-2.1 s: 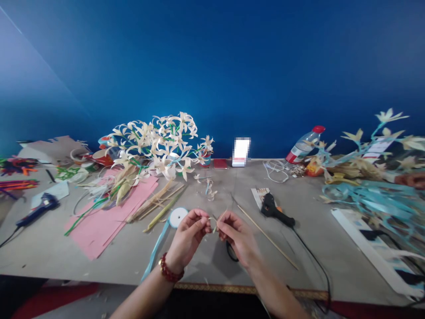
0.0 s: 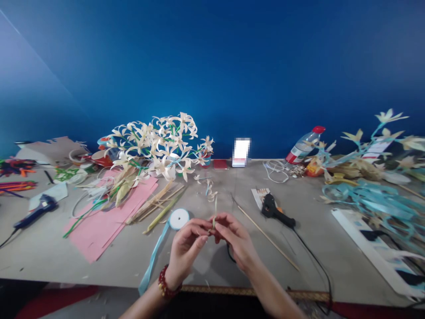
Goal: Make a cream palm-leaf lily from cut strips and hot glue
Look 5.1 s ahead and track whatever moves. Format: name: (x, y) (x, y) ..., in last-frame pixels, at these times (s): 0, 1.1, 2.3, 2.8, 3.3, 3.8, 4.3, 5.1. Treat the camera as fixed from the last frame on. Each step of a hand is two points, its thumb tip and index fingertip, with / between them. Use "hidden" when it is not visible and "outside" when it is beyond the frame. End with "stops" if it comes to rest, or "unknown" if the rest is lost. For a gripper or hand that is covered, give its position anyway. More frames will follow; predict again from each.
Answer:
cream palm-leaf strip: (214, 222) (213, 228) stops
left hand: (205, 236)/(208, 238) (206, 232)/(222, 222) (210, 234)/(216, 227) (209, 235)/(214, 230) (211, 233)/(217, 228) (210, 230)/(209, 231) (209, 228)/(209, 232) (208, 234)/(210, 231)
right hand: (216, 224)/(214, 222) (212, 233)/(211, 230) (219, 230)/(219, 234) (219, 228)/(221, 233) (220, 228)/(222, 233) (221, 228)/(222, 234) (222, 226)/(223, 232) (223, 225)/(225, 231)

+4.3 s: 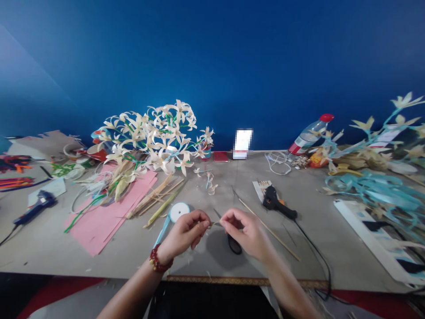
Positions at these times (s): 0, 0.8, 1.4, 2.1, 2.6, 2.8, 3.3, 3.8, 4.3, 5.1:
cream palm-leaf strip: (215, 223) (217, 224) (213, 224) (213, 224) (213, 229) (212, 229) (213, 230) (216, 233) stops
left hand: (209, 223)/(209, 227) (208, 228)/(210, 225) (210, 225)/(211, 223) (206, 227)/(207, 231) (209, 231)/(210, 236) (208, 230)/(209, 235) (211, 234)/(211, 229) (218, 238)/(214, 239) (210, 235)/(216, 233) (211, 235)/(214, 236)
right hand: (223, 221)/(223, 226) (224, 219)/(226, 225) (221, 227)/(218, 230) (220, 230)/(219, 232) (219, 233)/(216, 232) (218, 234)/(213, 231) (216, 233)/(217, 226) (218, 238)/(217, 229) (218, 240)/(216, 233) (221, 240)/(221, 238)

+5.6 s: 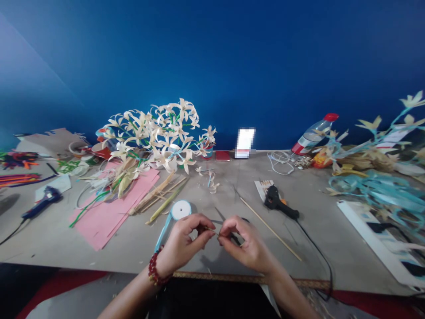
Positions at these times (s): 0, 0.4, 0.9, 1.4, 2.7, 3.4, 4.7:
cream palm-leaf strip: (216, 234) (216, 232) (217, 232) (217, 231) (215, 224) (215, 230) (216, 205)
left hand: (212, 232)/(213, 231) (208, 229)/(212, 229) (211, 229)/(212, 232) (211, 231)/(214, 223) (208, 227)/(210, 225) (209, 230)/(212, 232) (211, 205)/(213, 205)
right hand: (223, 237)/(223, 237) (223, 237)/(221, 233) (223, 236)/(221, 234) (224, 235)/(223, 232) (226, 243)/(221, 225) (218, 231)/(221, 239) (218, 206)/(221, 210)

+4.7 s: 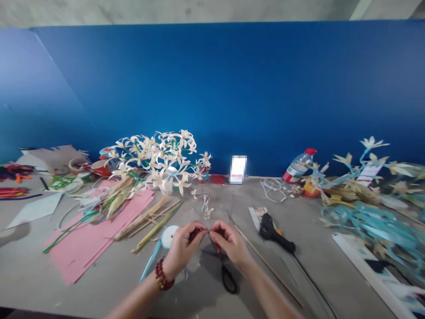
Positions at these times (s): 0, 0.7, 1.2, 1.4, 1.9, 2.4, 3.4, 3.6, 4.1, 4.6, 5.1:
left hand: (204, 231)/(206, 232) (202, 231)/(203, 234) (203, 235)/(204, 241) (202, 236)/(203, 242) (203, 236)/(203, 242) (202, 232)/(200, 239) (200, 232)/(202, 234) (201, 233)/(204, 233) (203, 231)/(205, 236) (203, 234)/(205, 238) (205, 239)/(207, 240)

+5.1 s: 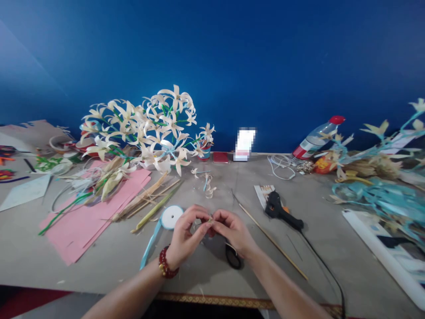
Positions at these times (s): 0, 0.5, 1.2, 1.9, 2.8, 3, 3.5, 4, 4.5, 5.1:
cream palm-leaf strip: (212, 221) (211, 226) (210, 232) (211, 225) (211, 218) (210, 220) (210, 220) (208, 219) (207, 224) (201, 231)
thin wire: hidden hidden hidden hidden hidden hidden hidden (235, 195) (215, 214) (210, 214)
left hand: (208, 222)/(211, 222) (211, 227)/(211, 228) (210, 226)/(208, 231) (212, 227)/(211, 223) (210, 219)/(210, 221) (211, 219)/(210, 221) (212, 220)/(209, 222) (210, 218)/(208, 220) stops
right hand: (210, 222)/(214, 227) (212, 228)/(216, 231) (208, 234)/(214, 237) (216, 221)/(218, 227) (216, 213)/(214, 218) (216, 214)/(214, 219) (245, 196)/(245, 198) (237, 194)/(238, 190) (215, 209)/(218, 211) (217, 213)/(208, 213)

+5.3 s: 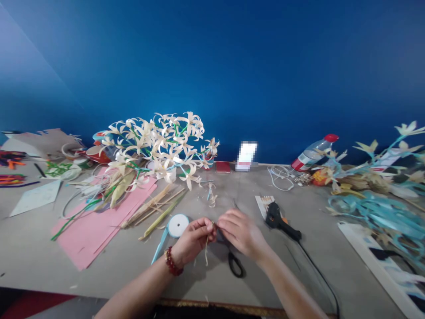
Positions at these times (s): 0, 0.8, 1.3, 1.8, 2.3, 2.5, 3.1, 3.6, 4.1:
left hand: (212, 227)/(211, 229) (211, 225)/(210, 222) (210, 223)/(210, 218) (209, 221)/(209, 220) stops
right hand: (222, 227)/(216, 231) (220, 233)/(218, 236) stops

